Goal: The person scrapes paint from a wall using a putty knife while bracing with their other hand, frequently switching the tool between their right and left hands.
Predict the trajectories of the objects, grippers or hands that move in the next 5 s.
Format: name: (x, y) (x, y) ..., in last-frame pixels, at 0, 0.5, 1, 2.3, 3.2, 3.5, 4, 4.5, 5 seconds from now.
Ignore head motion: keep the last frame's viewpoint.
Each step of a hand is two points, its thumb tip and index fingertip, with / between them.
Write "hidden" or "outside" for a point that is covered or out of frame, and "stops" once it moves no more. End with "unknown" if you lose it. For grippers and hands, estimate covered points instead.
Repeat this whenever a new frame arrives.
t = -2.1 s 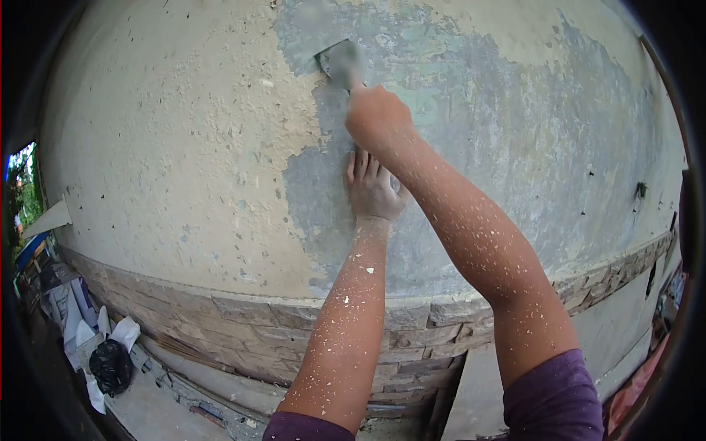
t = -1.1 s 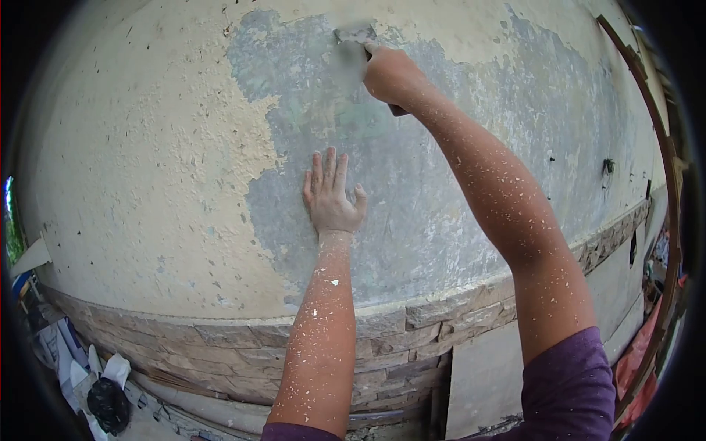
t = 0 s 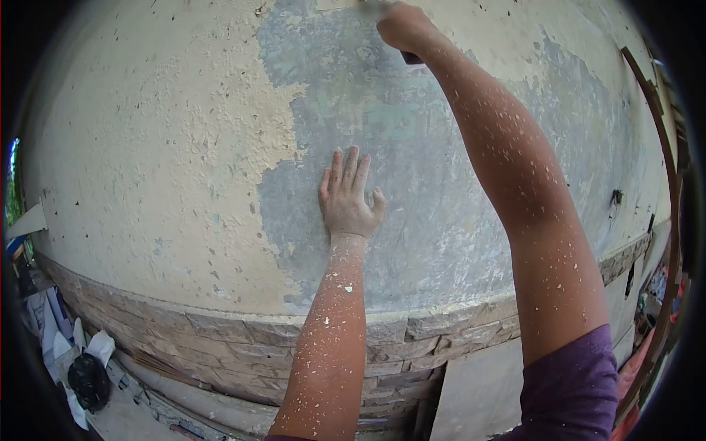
metal putty knife with dark red handle: (383, 10) outside (380, 12) (400, 132) (410, 64) (412, 44) (314, 214) (278, 212) (265, 107)
left hand: (373, 187)/(363, 155) (373, 187)/(364, 152) (375, 190)/(365, 157) (406, 169)/(389, 135) (417, 13)/(404, 2) (416, 58)/(406, 38) (327, 238)/(310, 213) (289, 235)/(273, 216) (273, 126)/(264, 112)
right hand: (390, 22)/(388, 23) (373, 4)/(380, 7) (388, 35)/(384, 23) unknown

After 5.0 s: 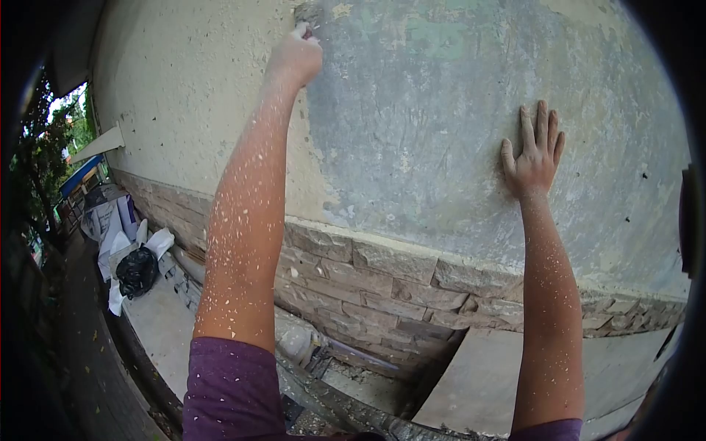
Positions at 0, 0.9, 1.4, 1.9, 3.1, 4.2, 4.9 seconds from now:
metal putty knife with dark red handle: (306, 24) outside outside (309, 130) (300, 73) (317, 216) (304, 219)
left hand: (311, 40)/(308, 29) (372, 16)/(364, 3) (406, 18)/outside (311, 151)/(306, 133) (307, 97)/(299, 76) (325, 237)/(316, 216) (311, 239)/(305, 217)
right hand: (507, 137)/(524, 104) (508, 140)/(523, 104) (511, 138)/(528, 103) (511, 141)/(525, 104) (382, 104)/(386, 62) (371, 96)/(383, 57) (376, 95)/(380, 55)

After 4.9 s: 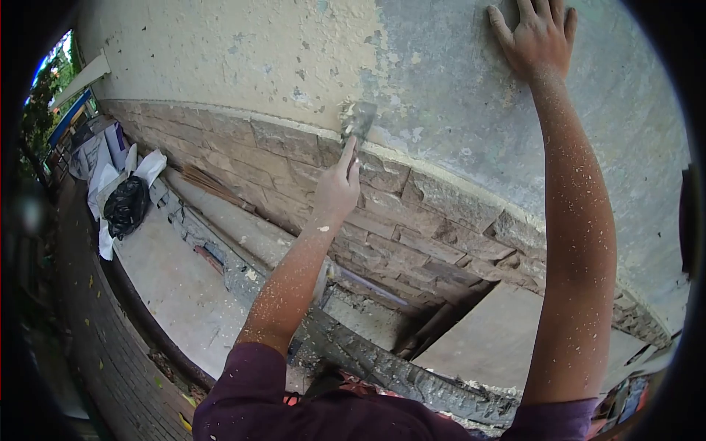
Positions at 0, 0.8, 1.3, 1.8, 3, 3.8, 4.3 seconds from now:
metal putty knife with dark red handle: (353, 137) (333, 161) (323, 137) (332, 93) (362, 131) (362, 164) (357, 157)
left hand: (360, 163)/(355, 134) (336, 184)/(332, 160) (323, 159)/(321, 135) (339, 119)/(332, 96) (366, 151)/(361, 124) (363, 189)/(359, 163) (362, 179)/(357, 154)

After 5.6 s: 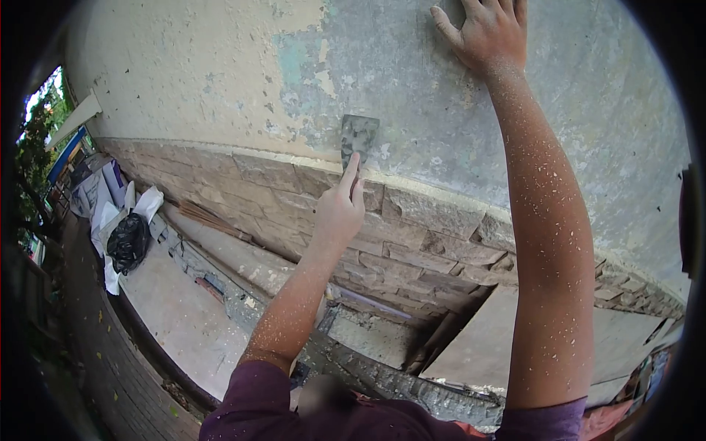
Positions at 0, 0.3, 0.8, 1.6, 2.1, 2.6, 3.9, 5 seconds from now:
metal putty knife with dark red handle: (355, 154) (342, 140) (325, 99) (345, 70) (452, 111) (430, 207) (465, 184) (357, 154)
left hand: (362, 175)/(354, 146) (349, 173)/(340, 145) (334, 124)/(324, 98) (357, 97)/(345, 69) (452, 147)/(451, 111) (429, 231)/(420, 215) (288, 72)/(226, 60) unknown
right hand: (443, 10)/outside (444, 7)/outside (443, 9)/outside (446, 8)/outside (463, 10)/outside (431, 244)/(419, 235) (461, 201)/(446, 218) (351, 173)/(349, 191)

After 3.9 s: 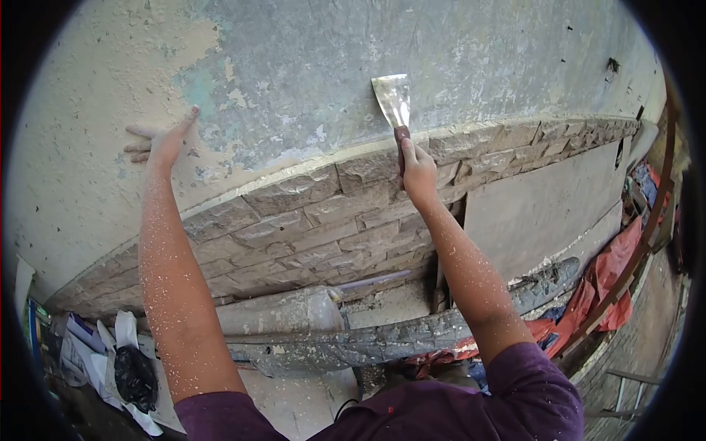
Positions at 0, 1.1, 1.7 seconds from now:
metal putty knife with dark red handle: (400, 123) (296, 151) (216, 75)
right hand: (405, 139)/(401, 160) (300, 170)/(306, 188) (223, 90)/(245, 104)

